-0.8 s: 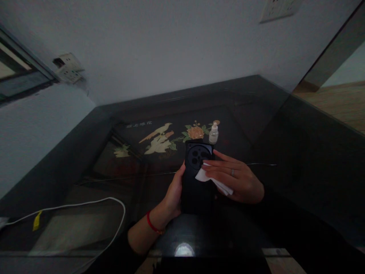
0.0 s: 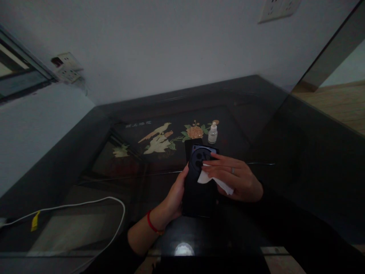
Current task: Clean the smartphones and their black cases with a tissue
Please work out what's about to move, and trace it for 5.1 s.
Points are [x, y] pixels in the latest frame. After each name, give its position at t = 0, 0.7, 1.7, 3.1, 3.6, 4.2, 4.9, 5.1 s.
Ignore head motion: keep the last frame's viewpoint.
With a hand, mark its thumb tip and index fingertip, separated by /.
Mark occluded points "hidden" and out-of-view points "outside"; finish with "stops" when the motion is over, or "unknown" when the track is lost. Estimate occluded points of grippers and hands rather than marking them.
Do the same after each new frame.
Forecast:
black phone case: [201, 180] [201, 183] [198, 177] [201, 182] [200, 181] [200, 181] [204, 183] [209, 184]
white tissue: [214, 180] [213, 163] [212, 178] [208, 166] [212, 166] [208, 176] [215, 163] [215, 160]
left hand: [190, 165]/[204, 164] [192, 167]/[207, 171] [187, 163]/[194, 156] [189, 169]/[204, 168] [190, 166]/[202, 162] [190, 165]/[205, 163] [189, 166]/[200, 160] [195, 173]/[200, 160]
right hand: [215, 184]/[206, 176] [217, 166]/[207, 162] [216, 178]/[203, 173] [212, 172]/[202, 167] [214, 172]/[203, 167] [213, 178]/[202, 173] [219, 167]/[205, 161] [216, 162]/[201, 155]

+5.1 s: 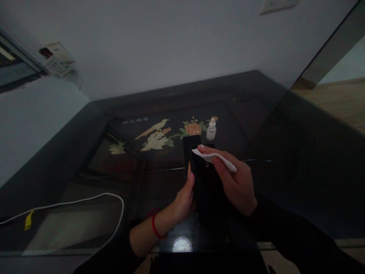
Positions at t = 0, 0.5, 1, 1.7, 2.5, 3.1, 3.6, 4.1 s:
black phone case: [206, 181] [205, 180] [200, 174] [181, 157] [181, 160] [189, 173] [190, 173] [197, 190]
white tissue: [214, 157] [208, 165] [200, 179] [190, 199] [198, 200] [211, 185] [212, 183] [212, 160]
left hand: [193, 170]/[198, 157] [195, 173]/[197, 154] [190, 164]/[207, 170] [165, 154]/[189, 148] [167, 150]/[188, 148] [181, 158]/[198, 162] [182, 159]/[197, 163] [190, 164]/[212, 176]
right hand: [214, 159]/[199, 152] [210, 166]/[195, 164] [203, 180]/[189, 179] [197, 202]/[181, 198] [199, 201]/[188, 195] [210, 183]/[200, 179] [211, 184]/[200, 180] [213, 161]/[205, 157]

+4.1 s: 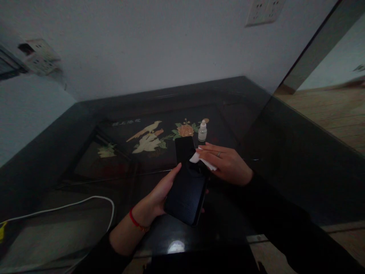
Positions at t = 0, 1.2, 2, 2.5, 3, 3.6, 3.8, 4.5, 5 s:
black phone case: [189, 190] [184, 176] [185, 184] [194, 185] [192, 183] [189, 177] [188, 174] [187, 176] [185, 173]
white tissue: [202, 161] [220, 146] [211, 150] [200, 156] [190, 178] [183, 197] [181, 221] [184, 183] [181, 205]
left hand: [182, 165]/[203, 176] [178, 163]/[178, 149] [180, 169]/[201, 172] [187, 171]/[190, 156] [178, 164]/[195, 160] [171, 161]/[191, 159] [168, 160]/[192, 159] [169, 162]/[188, 159] [168, 161]/[189, 157]
right hand: [204, 162]/[196, 158] [220, 144]/[214, 147] [210, 151]/[199, 147] [203, 161]/[192, 155] [193, 178]/[182, 174] [186, 195]/[173, 191] [181, 217]/[169, 215] [188, 184]/[176, 177] [184, 201]/[172, 196]

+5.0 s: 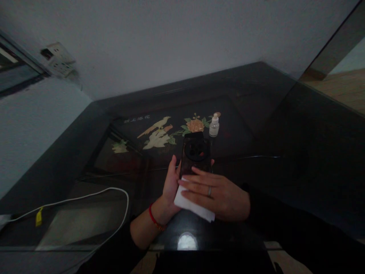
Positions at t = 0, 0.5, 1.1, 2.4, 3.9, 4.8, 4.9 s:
black phone case: [196, 170] [194, 167] [190, 166] [189, 166] [202, 180] [194, 170] [191, 167]
white tissue: [193, 203] [194, 218] [199, 187] [203, 180] [215, 158] [220, 154] [217, 164]
left hand: [179, 157]/[199, 153] [178, 155]/[199, 151] [174, 154]/[194, 148] [175, 153]/[195, 146] [190, 160]/[212, 164] [178, 153]/[202, 150] [177, 153]/[198, 147]
right hand: [196, 199]/[183, 193] [197, 210]/[183, 204] [204, 190]/[189, 182] [208, 183]/[193, 173] [218, 161]/[205, 150] [221, 156]/[209, 147] [217, 165]/[204, 155]

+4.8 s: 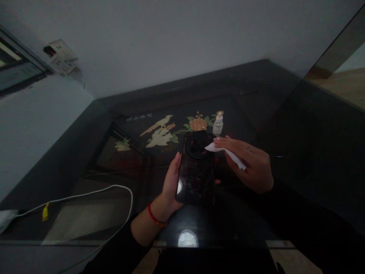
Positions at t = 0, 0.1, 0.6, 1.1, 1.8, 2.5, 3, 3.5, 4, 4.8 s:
black phone case: [197, 169] [195, 166] [202, 176] [208, 183] [194, 167] [205, 178] [205, 178] [203, 175] [201, 172] [199, 169]
white tissue: [225, 153] [222, 163] [223, 149] [207, 178] [217, 161] [208, 174] [216, 158] [208, 173] [206, 174] [214, 161]
left hand: [182, 152]/[206, 149] [181, 152]/[201, 146] [187, 155]/[209, 151] [187, 158]/[210, 158] [174, 151]/[196, 145] [186, 157]/[206, 153] [187, 157]/[206, 151] [184, 157]/[203, 152] [181, 154]/[198, 149] [178, 153]/[195, 145]
right hand: [225, 155]/[213, 146] [221, 164]/[209, 154] [225, 152]/[213, 144] [211, 180]/[197, 173] [217, 164]/[208, 154] [213, 175]/[199, 167] [219, 162]/[206, 153] [214, 174]/[199, 166] [212, 176]/[198, 168] [216, 167]/[202, 156]

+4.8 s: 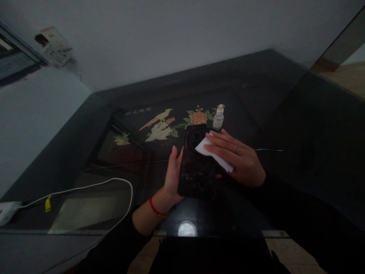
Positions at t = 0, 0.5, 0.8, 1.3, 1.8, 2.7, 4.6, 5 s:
black phone case: [198, 162] [197, 162] [196, 162] [203, 169] [200, 164] [199, 173] [188, 156] [180, 151]
white tissue: [213, 155] [211, 161] [215, 155] [215, 148] [238, 131] [204, 164] [184, 197] [191, 199]
left hand: [177, 146]/[195, 139] [176, 146]/[193, 139] [176, 146]/[194, 138] [188, 149]/[204, 143] [186, 149]/[207, 146] [185, 149]/[211, 153] [177, 148]/[201, 147] [165, 142]/[191, 138]
right hand: [215, 160]/[202, 149] [215, 163]/[202, 151] [220, 154]/[207, 145] [218, 149]/[206, 142] [237, 135]/[226, 126] [207, 164]/[196, 154] [188, 199]/[173, 197] [194, 203]/[179, 194]

